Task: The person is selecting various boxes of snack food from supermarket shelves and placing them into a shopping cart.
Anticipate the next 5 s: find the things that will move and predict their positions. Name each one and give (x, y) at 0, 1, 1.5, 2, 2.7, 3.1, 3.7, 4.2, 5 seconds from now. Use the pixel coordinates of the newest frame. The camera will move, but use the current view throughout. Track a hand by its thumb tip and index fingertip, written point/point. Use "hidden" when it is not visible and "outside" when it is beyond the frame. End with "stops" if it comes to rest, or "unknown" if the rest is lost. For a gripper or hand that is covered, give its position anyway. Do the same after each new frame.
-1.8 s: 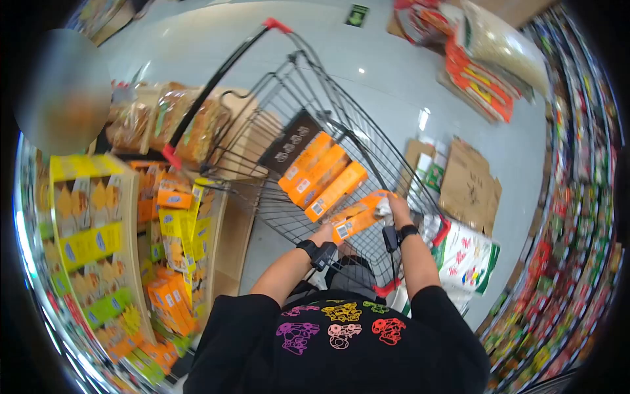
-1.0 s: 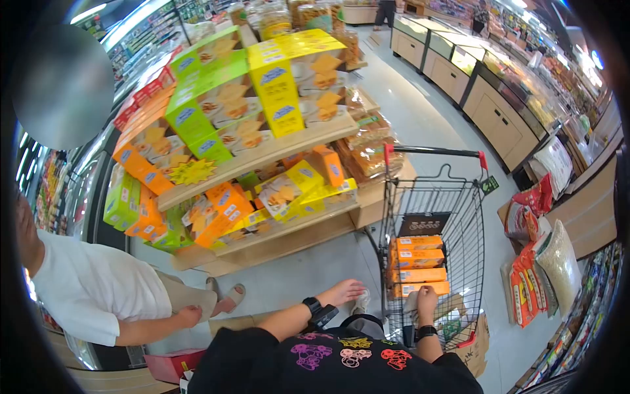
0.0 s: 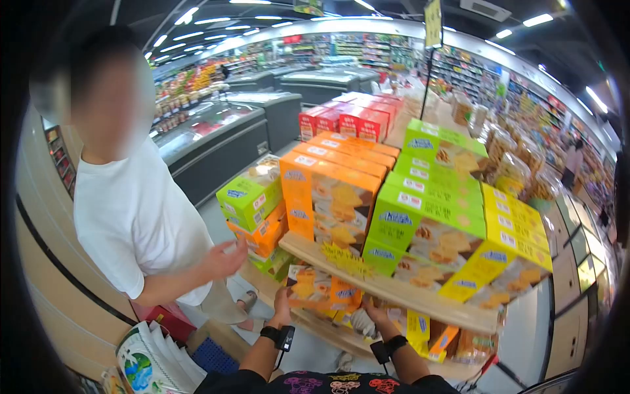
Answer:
orange biscuit box: (325, 289) (330, 319) outside hidden outside outside outside stops
white cloth: (363, 321) (360, 358) outside hidden outside outside outside outside (348, 320)
left hand: (286, 289)/(286, 286) (283, 321)/(283, 318) outside outside outside outside outside (278, 352)/(284, 355) (294, 283)/(294, 287)
right hand: (363, 301)/(369, 292) (367, 337)/(363, 336) outside unknown

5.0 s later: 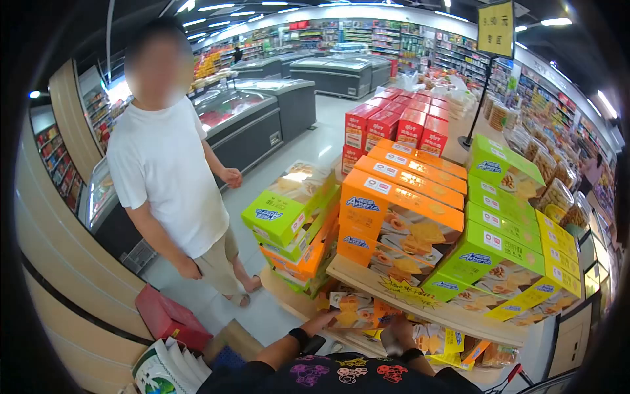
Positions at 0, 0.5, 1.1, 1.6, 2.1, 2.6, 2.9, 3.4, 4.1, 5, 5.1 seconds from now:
orange biscuit box: (362, 310) (360, 328) outside outside hidden outside outside outside outside stops
white cloth: (391, 340) (380, 363) outside hidden hidden hidden hidden hidden outside outside outside
left hand: (340, 310)/(338, 313) (324, 340)/(321, 333) outside/(331, 391) outside outside outside outside outside outside outside outside
right hand: (392, 321)/(396, 321) (394, 344)/(395, 345) outside unknown

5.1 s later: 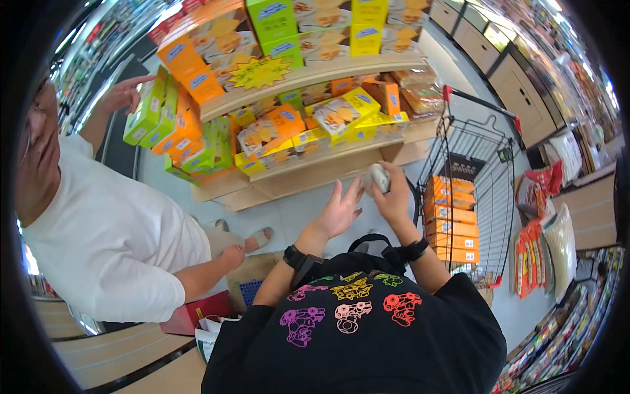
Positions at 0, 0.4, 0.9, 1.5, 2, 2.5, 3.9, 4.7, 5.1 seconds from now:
yellow biscuit box: (345, 110) (345, 110) (347, 119) (349, 109) (337, 109) (374, 155) (478, 267) (472, 270) (465, 267)
white cloth: (377, 178) (356, 145) (386, 121) (383, 123) (379, 127) (427, 186) (494, 279) (479, 273) (465, 278)
left hand: (336, 180)/(365, 178) (325, 150)/(354, 155) (316, 145)/(321, 149) (330, 114)/(331, 123) (311, 134)/(311, 134) (322, 168)/(326, 164) (467, 250)/(466, 267) (465, 264)/(470, 279) (466, 257)/(462, 273)
right hand: (377, 184)/(382, 165) (354, 147)/(354, 135) (376, 106)/(379, 96) (372, 109)/(376, 102) (377, 110)/(377, 109) (434, 162)/(429, 162) (504, 264)/(501, 272) (490, 260)/(490, 269) (471, 265)/(473, 268)

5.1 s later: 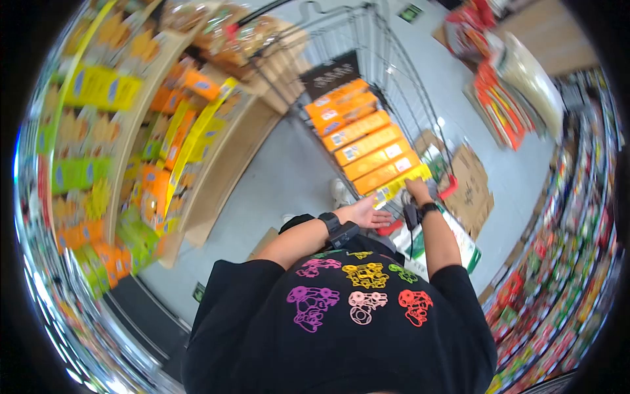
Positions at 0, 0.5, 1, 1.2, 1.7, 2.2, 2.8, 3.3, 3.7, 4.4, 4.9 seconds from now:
yellow biscuit box: (402, 184) (353, 226) (353, 226) (353, 226) (353, 226) (353, 226) (353, 226) (353, 226) (353, 226) hidden hidden
orange biscuit box: (155, 196) (155, 196) (155, 196) (155, 196) (153, 203) (160, 199) (151, 211) (218, 221) (357, 208) (411, 193) (404, 196)
white cloth: (407, 197) (337, 209) (204, 211) (189, 185) (164, 174) (168, 181) (176, 192) (286, 267) (403, 266) (430, 194) (426, 201)
left hand: (377, 192)/(387, 207) (284, 196)/(296, 198) (189, 223)/(193, 224) (171, 232)/(177, 231) (146, 226)/(152, 233) (154, 215)/(153, 219) (143, 244)/(143, 245) (178, 238)/(172, 230) (294, 224)/(291, 206) (387, 201)/(395, 211) (385, 204)/(390, 207)
right hand: (406, 181)/(414, 179) (339, 180)/(345, 178) (188, 206)/(184, 193) (173, 187)/(169, 177) (148, 179)/(149, 176) (143, 177)/(145, 175) (159, 192)/(162, 186) (263, 244)/(268, 232) (413, 242)/(418, 225) (437, 169)/(450, 169) (431, 178)/(436, 179)

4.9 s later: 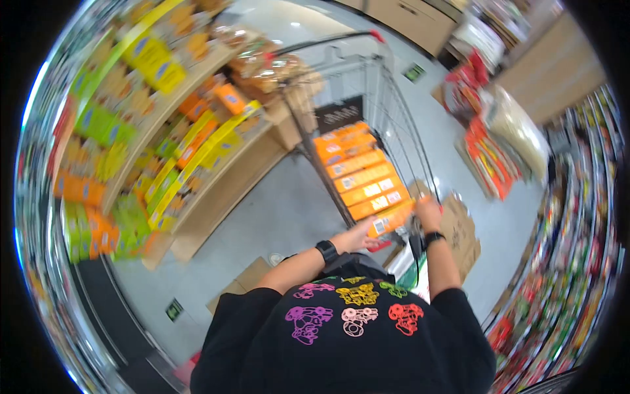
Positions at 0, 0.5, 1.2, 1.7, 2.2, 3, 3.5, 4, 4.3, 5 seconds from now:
green biscuit box: (72, 232) (72, 232) (72, 232) (72, 232) (69, 230) (91, 186) (334, 157) (398, 180) (396, 176) (387, 196)
white cloth: (413, 225) (352, 215) (114, 250) (82, 234) (81, 243) (115, 260) (303, 240) (364, 210) (357, 205) (345, 227)
left hand: (377, 217)/(381, 224) (268, 219)/(274, 217) (108, 288)/(104, 289) (73, 269)/(74, 266) (72, 256)/(74, 255) (91, 256)/(85, 240) (282, 177)/(285, 162) (367, 178)/(366, 170) (378, 177)/(373, 182) (367, 192)/(364, 188)
right hand: (418, 203)/(423, 205) (346, 187)/(353, 173) (99, 248)/(94, 235) (72, 231)/(67, 218) (70, 238)/(63, 225) (108, 252)/(106, 205) (312, 208)/(332, 193) (383, 190)/(389, 198) (373, 186)/(388, 196) (360, 215)/(378, 205)

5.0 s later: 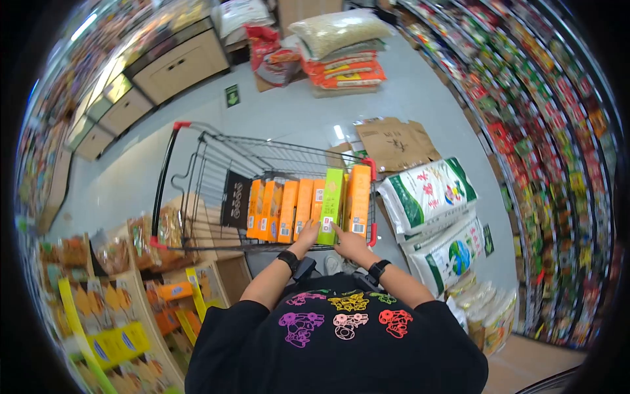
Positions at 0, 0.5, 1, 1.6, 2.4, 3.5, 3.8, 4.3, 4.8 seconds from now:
green biscuit box: outside outside outside outside outside outside (311, 264) (304, 195) (312, 185)
white cloth: (341, 263) (313, 305) (260, 389) outside outside (350, 382) (369, 298) (329, 241) (311, 246)
left hand: (319, 222)/(313, 220) (295, 297)/(293, 297) outside outside outside outside (299, 307)/(286, 297) (292, 209)/(287, 209) (300, 198)/(312, 206)
right hand: (337, 244)/(336, 223) (302, 291)/(296, 283) outside/(243, 393) outside outside (328, 387)/(290, 361) (353, 282)/(348, 250) (317, 215)/(328, 200) (298, 222)/(315, 194)

